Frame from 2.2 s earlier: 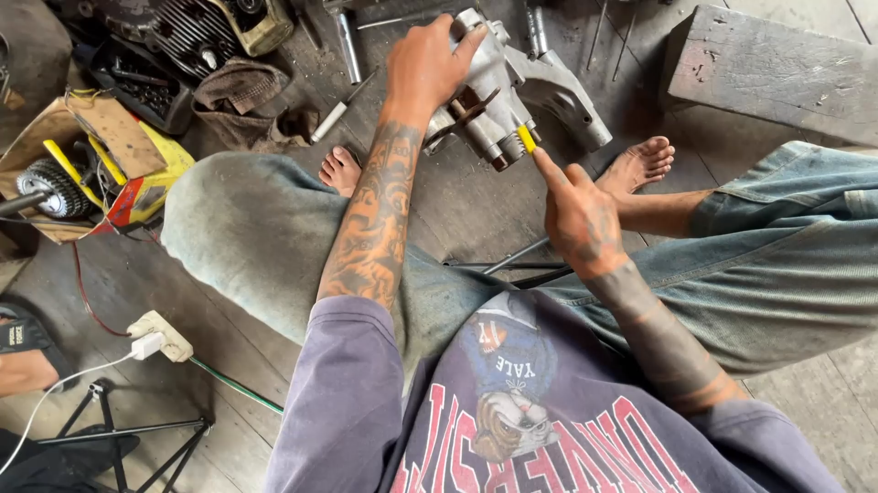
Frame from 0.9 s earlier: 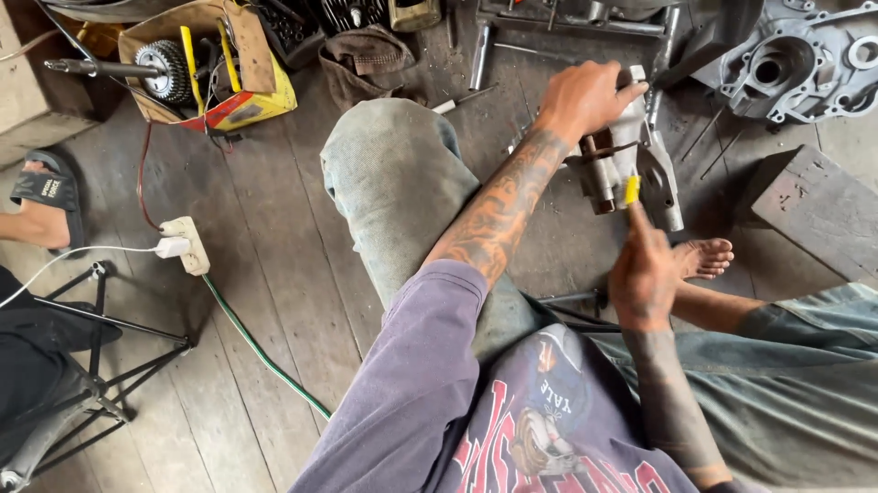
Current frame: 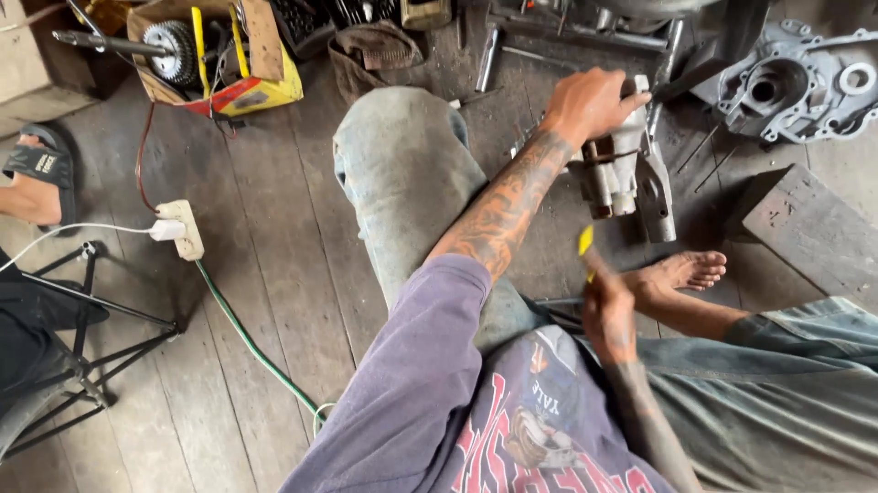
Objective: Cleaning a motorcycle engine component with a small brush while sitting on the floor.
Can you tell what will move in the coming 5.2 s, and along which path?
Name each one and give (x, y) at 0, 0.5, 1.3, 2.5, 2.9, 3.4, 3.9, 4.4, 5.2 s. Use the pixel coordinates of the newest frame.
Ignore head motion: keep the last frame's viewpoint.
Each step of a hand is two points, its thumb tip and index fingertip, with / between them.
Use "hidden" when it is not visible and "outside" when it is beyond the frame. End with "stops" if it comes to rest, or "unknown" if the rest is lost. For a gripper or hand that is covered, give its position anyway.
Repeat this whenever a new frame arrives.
yellow wire brush: (587, 249) (601, 283) (636, 206) (643, 250) (603, 264) (641, 253) (630, 202) (660, 244) (664, 185)
left hand: (645, 97)/(610, 100) (642, 98)/(609, 105) (645, 100)/(614, 102) (642, 97)/(608, 98) (630, 96)/(597, 99) (627, 96)/(597, 92) (631, 96)/(599, 94) (625, 95)/(592, 93) (628, 103)/(587, 104)
right hand: (599, 265)/(585, 280) (610, 314)/(603, 285) (649, 219)/(631, 204) (647, 280)/(645, 250) (615, 290)/(602, 261) (639, 290)/(643, 253) (624, 246)/(635, 215) (674, 262)/(666, 240) (650, 188)/(656, 188)

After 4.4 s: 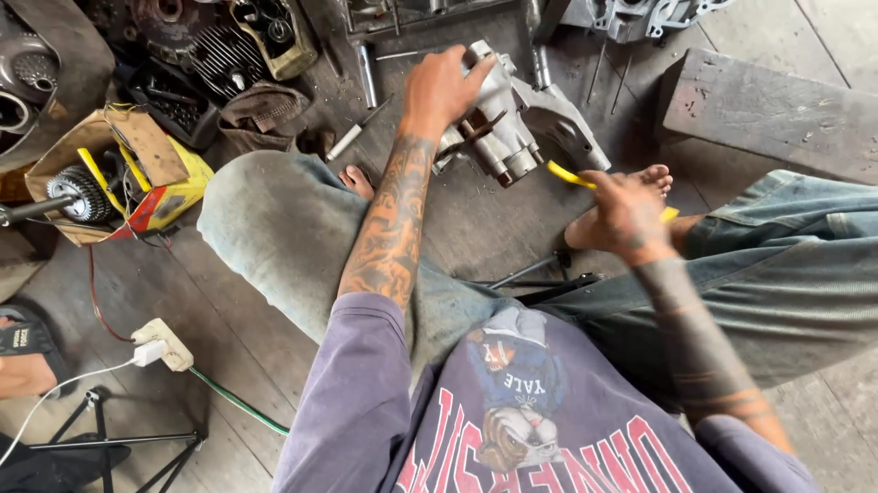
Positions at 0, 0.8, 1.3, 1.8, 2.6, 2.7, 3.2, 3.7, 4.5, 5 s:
yellow wire brush: (582, 182) (557, 128) (576, 121) (581, 113) (566, 96) (568, 94) (560, 95) (571, 90) (567, 91) (547, 96)
right hand: (600, 194)/(585, 177) (547, 136)/(552, 133) (554, 130)/(564, 123) (564, 119)/(572, 114) (546, 99)/(556, 96) (548, 99)/(555, 97) (537, 96)/(546, 98) (545, 91)/(556, 89) (546, 93)/(554, 91) (524, 101)/(531, 101)

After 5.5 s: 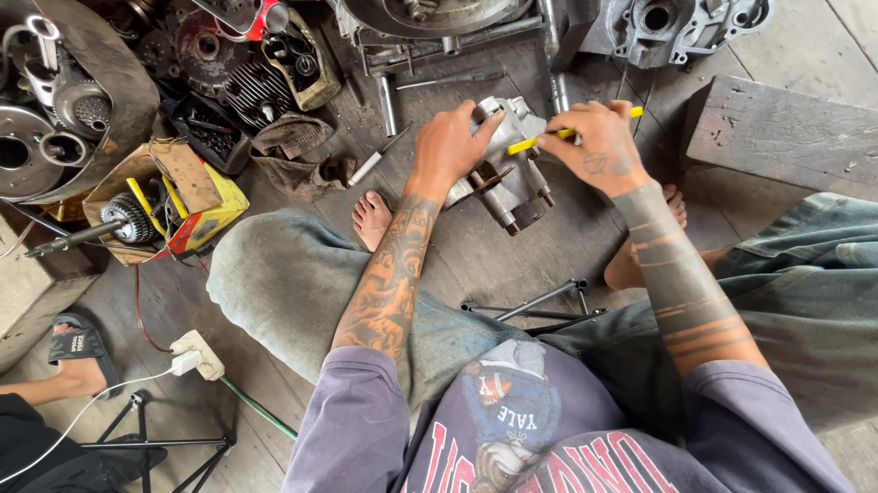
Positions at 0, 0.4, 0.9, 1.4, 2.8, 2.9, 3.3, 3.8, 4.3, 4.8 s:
yellow wire brush: (561, 134) (566, 132) (533, 151) (553, 137) (559, 128) (556, 130) (566, 127) (572, 124) (533, 146) (555, 131)
left hand: (500, 116)/(473, 127) (501, 117)/(474, 125) (502, 118)/(474, 121) (499, 118)/(472, 119) (488, 120)/(471, 146) (483, 119)/(477, 142) (474, 116)/(478, 146) (477, 116)/(473, 150) stops
right hand: (539, 141)/(548, 139) (543, 139)/(552, 138) (514, 162)/(523, 156) (532, 149)/(541, 142) (540, 140)/(547, 135) (539, 141)/(547, 136) (558, 126)/(565, 136) (554, 134)/(559, 128) (521, 151)/(524, 153) (540, 139)/(549, 132)

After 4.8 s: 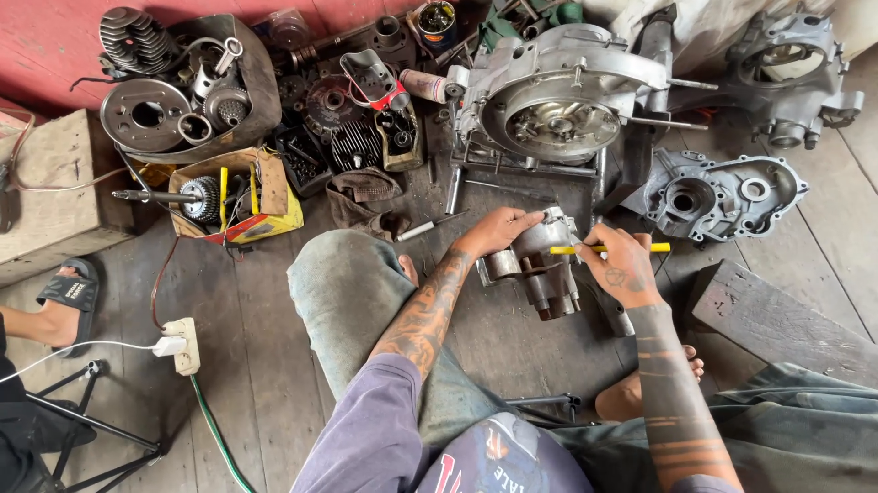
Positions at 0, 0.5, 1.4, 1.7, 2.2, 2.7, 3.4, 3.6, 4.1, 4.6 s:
yellow wire brush: (595, 249) (571, 256) (618, 258) (608, 254) (581, 262) (593, 258) (575, 259) (604, 256) (583, 258) (583, 256)
right hand: (581, 251)/(590, 248) (562, 258)/(569, 257) (602, 257)/(612, 255) (590, 252)/(601, 250) (563, 265)/(575, 259) (571, 258)/(584, 255) (551, 264)/(564, 259) (585, 254)/(594, 253) (560, 258)/(574, 253) (559, 260)/(571, 253)

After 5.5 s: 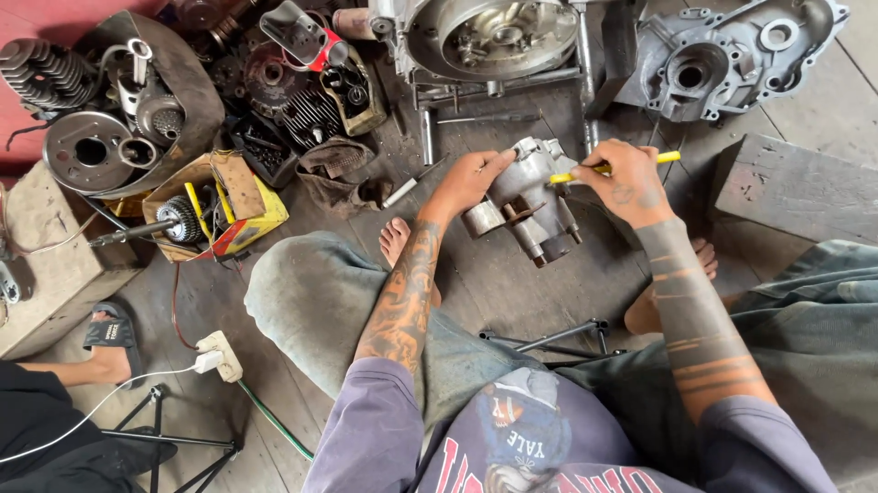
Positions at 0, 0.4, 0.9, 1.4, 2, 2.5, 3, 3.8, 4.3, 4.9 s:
yellow wire brush: (601, 168) (599, 170) (589, 172) (560, 187) (595, 169) (584, 172) (555, 185) (636, 143) (617, 135) (556, 197)
right hand: (576, 174)/(587, 168) (576, 174)/(588, 168) (565, 181)/(579, 173) (535, 196)/(550, 188) (571, 172)/(586, 168) (561, 175)/(576, 170) (531, 190)/(546, 185) (639, 148)/(632, 146) (585, 143)/(583, 162) (552, 201)/(568, 197)

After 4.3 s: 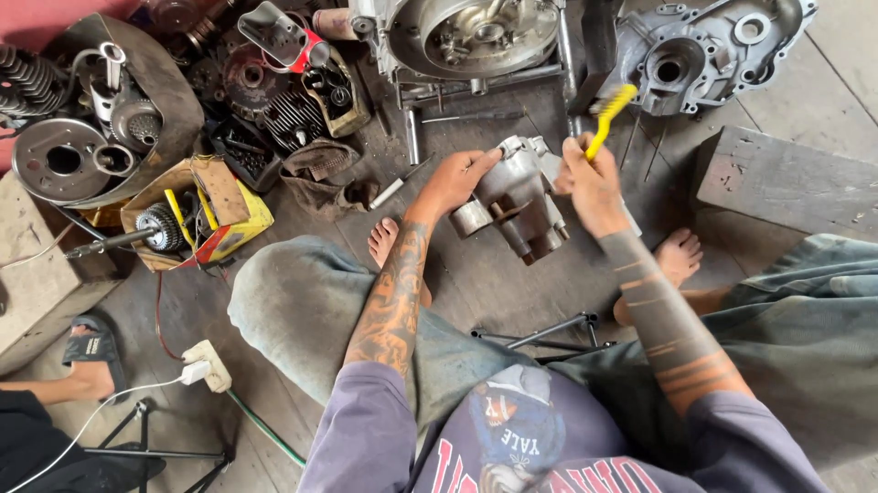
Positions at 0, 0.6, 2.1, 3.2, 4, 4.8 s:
yellow wire brush: (602, 130) (545, 194) (579, 174) (573, 176) (555, 181) (552, 183)
left hand: (493, 150)/(486, 182) (494, 149)/(489, 181) (475, 139)/(483, 161) (477, 140)/(484, 161) (476, 135)/(482, 164) (476, 139)/(483, 169)
right hand: (571, 139)/(569, 158) (541, 198)/(556, 193) (591, 177)/(602, 176) (581, 180)/(594, 173) (568, 183)/(580, 176) (561, 183)/(577, 174)

